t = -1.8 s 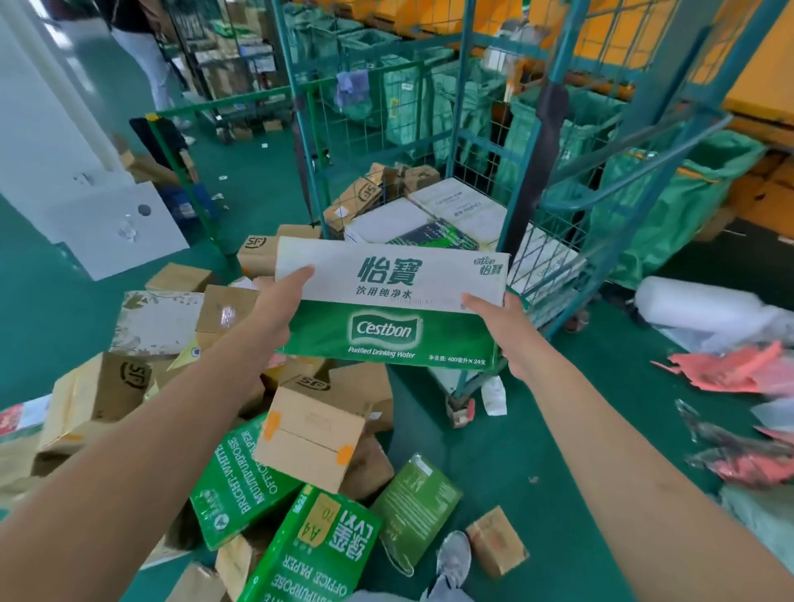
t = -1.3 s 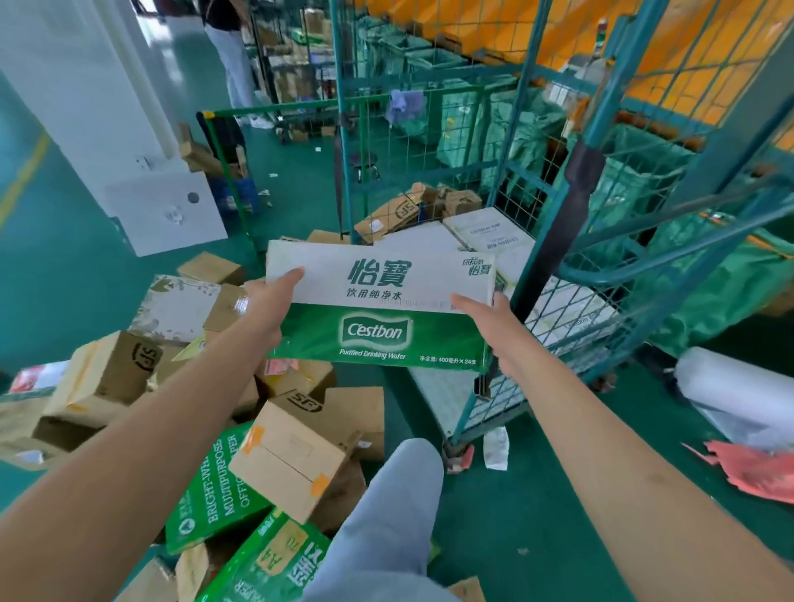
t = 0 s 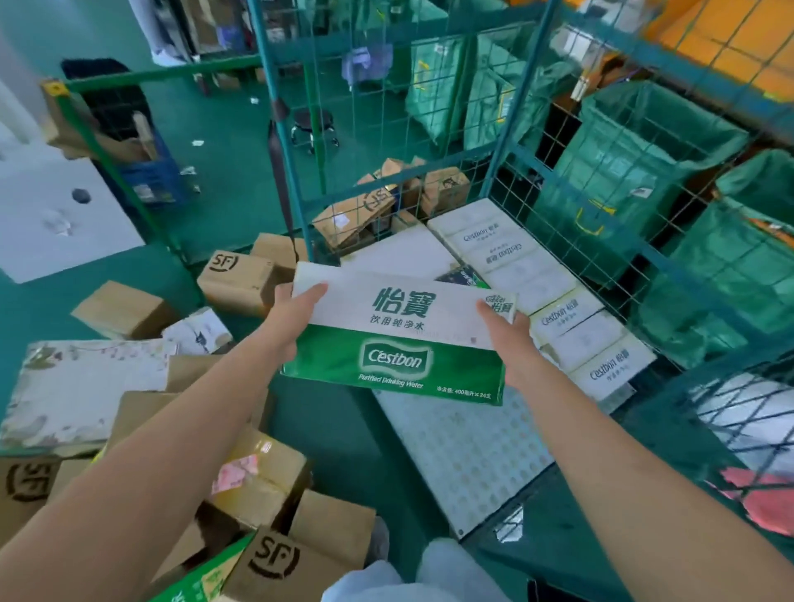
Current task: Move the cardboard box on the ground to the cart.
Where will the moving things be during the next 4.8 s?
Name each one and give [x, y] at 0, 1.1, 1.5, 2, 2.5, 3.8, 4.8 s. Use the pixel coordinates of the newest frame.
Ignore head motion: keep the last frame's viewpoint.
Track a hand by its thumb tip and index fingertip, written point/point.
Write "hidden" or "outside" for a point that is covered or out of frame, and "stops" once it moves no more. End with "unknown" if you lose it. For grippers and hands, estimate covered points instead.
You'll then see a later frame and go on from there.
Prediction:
white and green Cestbon water carton: [399, 333] [493, 321] [510, 351] [538, 306] [504, 234] [475, 214] [476, 190]
left hand: [326, 281]/[299, 286] [446, 295]/[441, 305] [468, 338]/[457, 350] [494, 293]/[481, 303] [468, 225]/[448, 238] [447, 209]/[431, 210] [444, 194]/[435, 195]
right hand: [478, 298]/[510, 309] [560, 327]/[559, 332] [574, 355]/[577, 360] [607, 315]/[606, 318] [567, 229]/[572, 234] [478, 232]/[490, 238] [469, 227]/[464, 235]

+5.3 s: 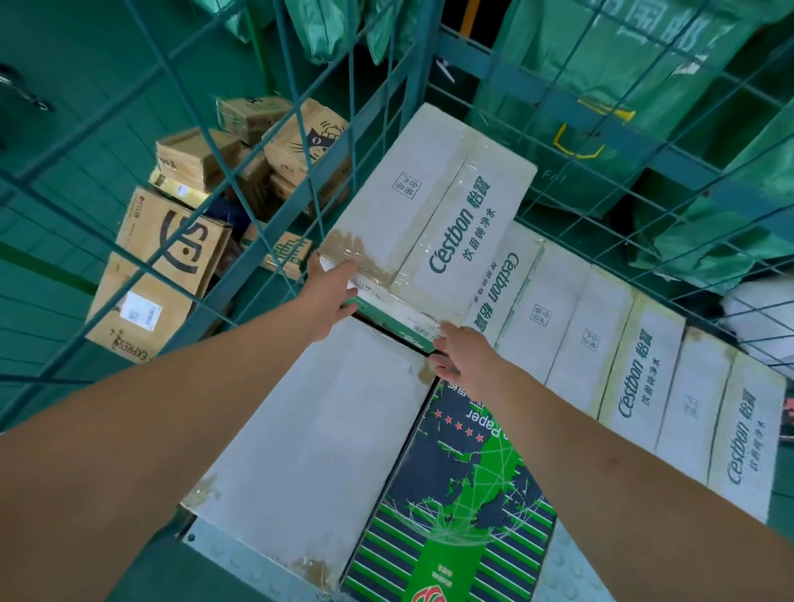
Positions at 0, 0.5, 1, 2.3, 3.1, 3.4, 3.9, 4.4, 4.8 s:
left hand: [354, 257]/[314, 249] [361, 253]/[330, 245] [359, 310]/[347, 302] unknown
right hand: [442, 325]/[440, 335] [442, 317]/[445, 321] [426, 341]/[426, 352] unknown

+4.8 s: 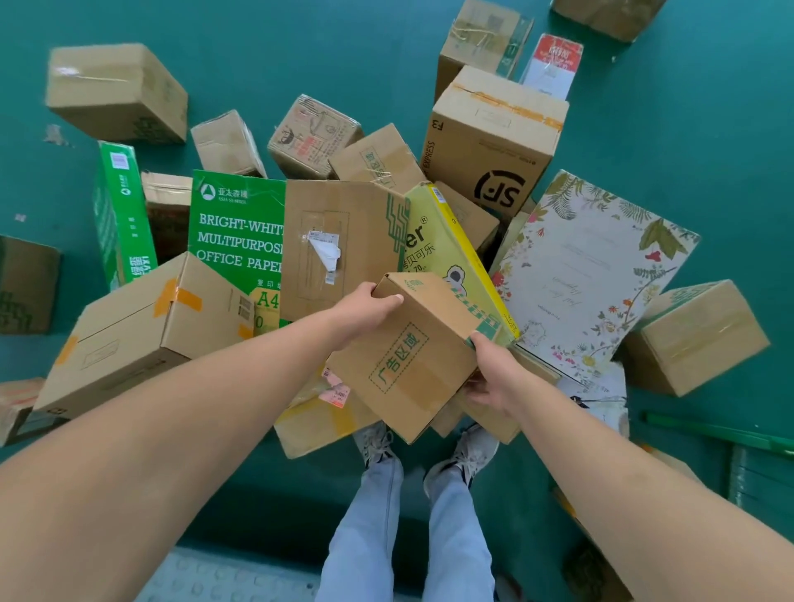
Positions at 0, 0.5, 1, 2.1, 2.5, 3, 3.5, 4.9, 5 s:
brown postal box with green print: [409, 354] [421, 338] [401, 263] outside outside outside outside outside outside
left hand: [399, 293]/[377, 289] [401, 305]/[367, 289] [323, 221]/[270, 222] unknown
right hand: [473, 337]/[471, 352] [478, 338]/[480, 351] [491, 252]/[490, 271] unknown

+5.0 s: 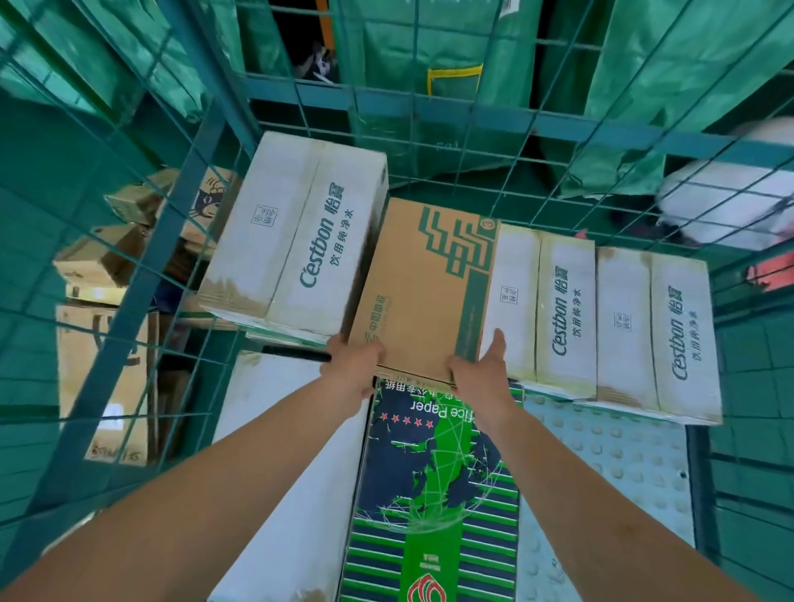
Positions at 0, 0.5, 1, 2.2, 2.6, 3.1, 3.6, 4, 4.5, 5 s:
brown postal box with green print: [426, 290] [424, 278] [471, 282] [430, 252] [431, 256] [427, 277] [427, 277] hidden hidden hidden
left hand: [385, 346]/[352, 339] [380, 336]/[358, 341] [469, 374]/[449, 350] [392, 323]/[376, 287] [422, 351]/[419, 317] [770, 514]/[705, 402] unknown
right hand: [451, 359]/[491, 324] [453, 343]/[473, 333] [538, 371]/[556, 344] [429, 325]/[463, 293] [452, 361]/[472, 327] outside unknown

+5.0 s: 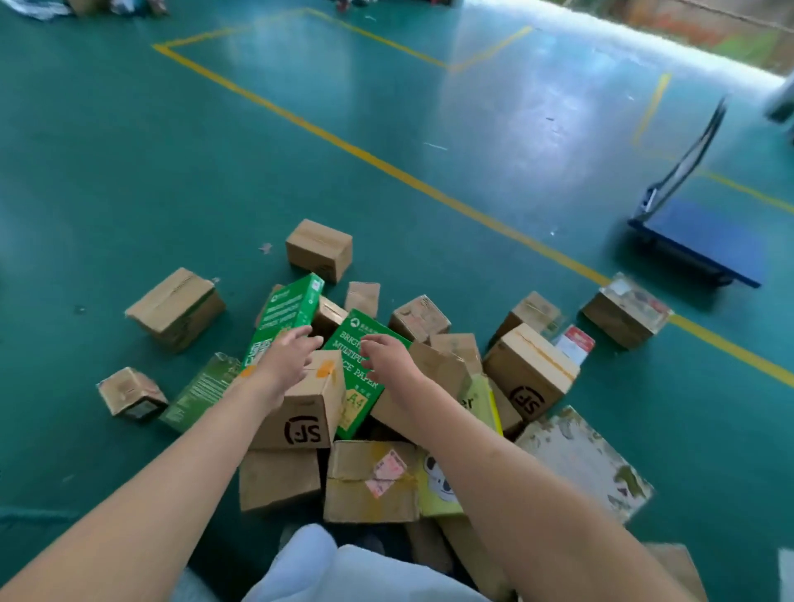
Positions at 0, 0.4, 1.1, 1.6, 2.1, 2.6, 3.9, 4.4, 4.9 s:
brown box with peeling white label: [428, 382] [428, 382] [428, 382] [425, 388] [423, 392] [461, 349] [250, 338] outside hidden
left hand: [317, 339]/[312, 331] [355, 326]/[352, 320] [405, 350]/[401, 345] [422, 379]/[407, 368] [416, 382]/[394, 381] [442, 342]/[431, 334] [208, 342]/[184, 340] outside unknown
right hand: [363, 348]/[360, 346] [397, 347]/[395, 347] [439, 381]/[435, 381] [451, 404]/[449, 404] [436, 407]/[450, 419] [470, 364]/[487, 378] [283, 322]/[307, 311] outside unknown

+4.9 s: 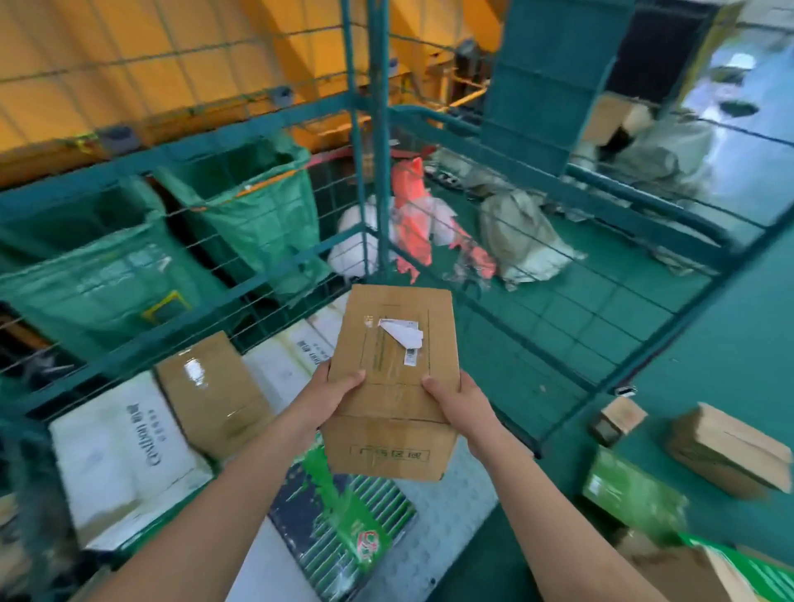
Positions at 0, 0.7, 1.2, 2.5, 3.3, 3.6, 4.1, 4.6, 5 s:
brown box with peeling white label: [395, 379] [333, 377] [313, 375] [275, 361] [277, 357] [277, 357] [277, 357] hidden hidden
left hand: [365, 368]/[346, 361] [307, 355]/[293, 367] [293, 367]/[288, 372] [266, 395]/[265, 366] [195, 456]/[198, 463] outside unknown
right hand: [424, 375]/[440, 371] [356, 332]/[373, 331] [330, 342]/[334, 334] [307, 357]/[303, 338] [239, 434]/[236, 437] outside unknown

